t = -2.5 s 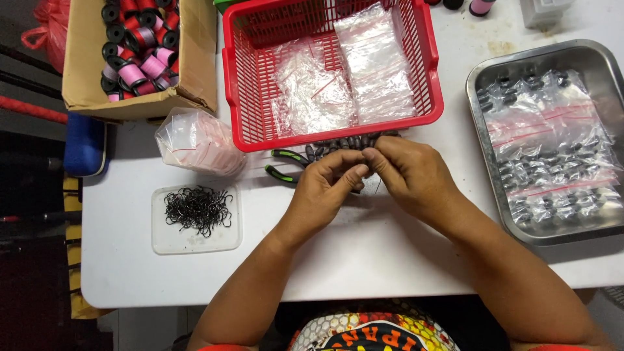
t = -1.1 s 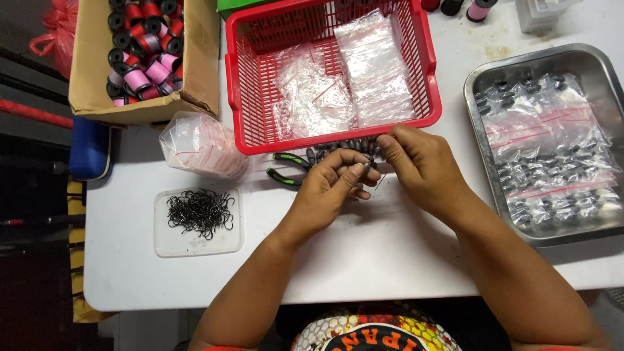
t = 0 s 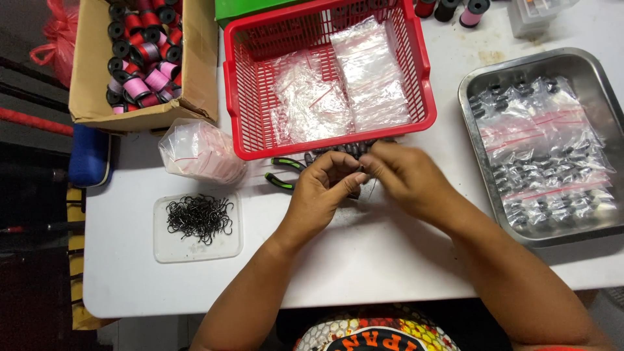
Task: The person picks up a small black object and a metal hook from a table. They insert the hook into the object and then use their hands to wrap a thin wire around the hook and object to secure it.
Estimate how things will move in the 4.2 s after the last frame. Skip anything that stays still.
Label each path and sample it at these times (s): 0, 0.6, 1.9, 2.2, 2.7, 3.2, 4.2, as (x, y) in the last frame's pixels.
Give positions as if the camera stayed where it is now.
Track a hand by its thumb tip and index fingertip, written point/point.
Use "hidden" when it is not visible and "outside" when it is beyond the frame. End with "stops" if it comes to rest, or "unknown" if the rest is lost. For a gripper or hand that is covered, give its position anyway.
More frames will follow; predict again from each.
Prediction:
thin metal wire: (372, 187) (389, 163) (383, 162) (378, 168) stops
right hand: (362, 159)/(372, 175) (414, 118)/(408, 157) (405, 128)/(392, 143) (393, 140)/(383, 155) (389, 142)/(377, 156) (380, 146)/(371, 146) (384, 139)/(372, 151)

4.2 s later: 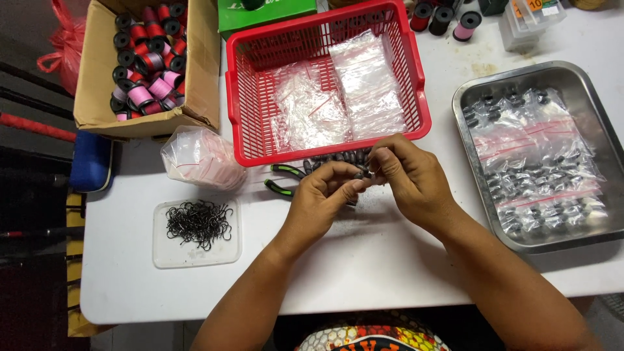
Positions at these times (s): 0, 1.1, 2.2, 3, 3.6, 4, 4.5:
thin metal wire: (372, 178) (369, 188) (370, 195) stops
right hand: (381, 148)/(369, 159) (358, 162)/(364, 180) (362, 162)/(365, 182) (367, 155)/(377, 183) (361, 156)/(373, 185) stops

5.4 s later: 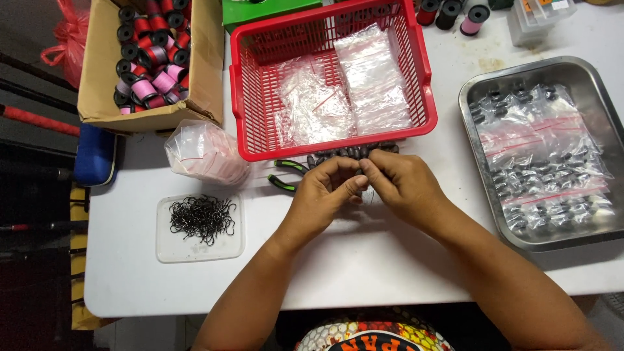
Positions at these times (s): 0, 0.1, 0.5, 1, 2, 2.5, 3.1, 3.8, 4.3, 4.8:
thin metal wire: (372, 193) (371, 194) (373, 190) (379, 192) (378, 192) (374, 187) (370, 177) (370, 184) (374, 185) (374, 187)
left hand: (365, 177)/(365, 167) (363, 177)/(362, 167) (363, 176)/(360, 169) (365, 175)/(364, 169) (359, 174)/(367, 171) stops
right hand: (361, 159)/(373, 185) (361, 159)/(370, 183) (370, 152)/(376, 173) (370, 152)/(379, 177) (374, 148)/(383, 178) (383, 142)/(381, 166) (379, 147)/(367, 150) (382, 148)/(373, 149) (377, 153)/(369, 155) (381, 149)/(374, 152)

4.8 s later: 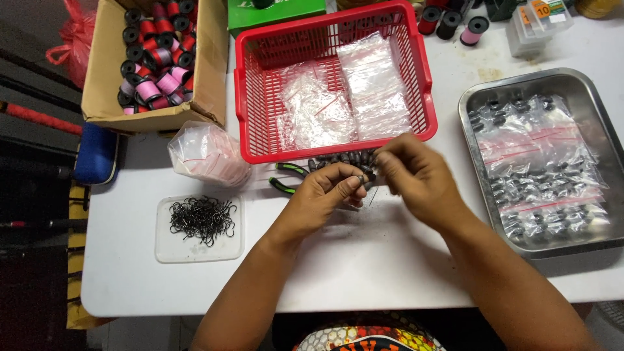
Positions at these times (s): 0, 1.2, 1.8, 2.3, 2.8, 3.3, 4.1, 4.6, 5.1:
right hand: (382, 155)/(374, 158) (361, 171)/(356, 173) (362, 169)/(359, 171) (364, 170)/(362, 178) (369, 166)/(363, 172) (377, 160)/(371, 167) (368, 165)/(365, 170) (364, 170)/(360, 177) (375, 161)/(369, 167)

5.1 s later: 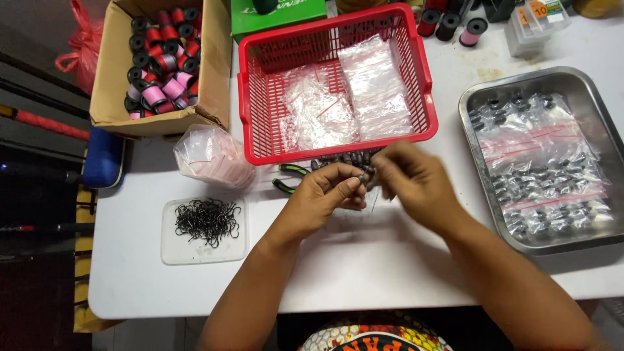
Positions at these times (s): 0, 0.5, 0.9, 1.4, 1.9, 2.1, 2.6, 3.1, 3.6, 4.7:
thin metal wire: (375, 197) (368, 197) (364, 197) (365, 185) (366, 185) (364, 187) (365, 185) (366, 185) (368, 184) (377, 187)
right hand: (377, 159)/(372, 165) (365, 171)/(360, 177) (364, 170)/(359, 174) (366, 166)/(361, 169) (368, 167)/(363, 168) (366, 169)/(362, 170) (367, 166)/(363, 169) (368, 165)/(364, 165) (372, 164)/(367, 167) (384, 154)/(377, 158)

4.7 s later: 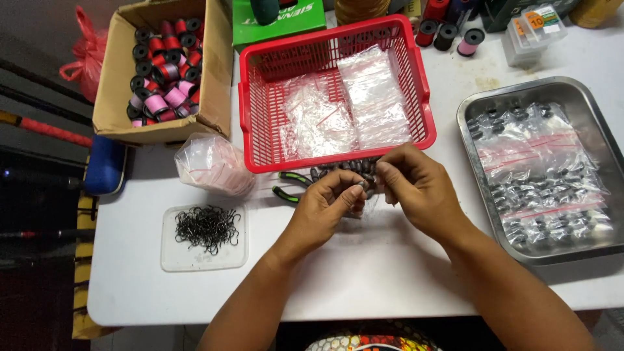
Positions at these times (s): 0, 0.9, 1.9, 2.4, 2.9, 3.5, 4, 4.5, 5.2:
thin metal wire: (374, 197) (376, 201) (363, 192) (367, 199) (368, 201) (368, 205) (371, 206) (376, 209) (370, 208)
right hand: (381, 164)/(374, 168) (381, 164)/(374, 168) (362, 185)/(359, 182) (371, 177)/(366, 174) (374, 178)/(367, 175) (373, 176)/(367, 177) (370, 179)/(362, 180) stops

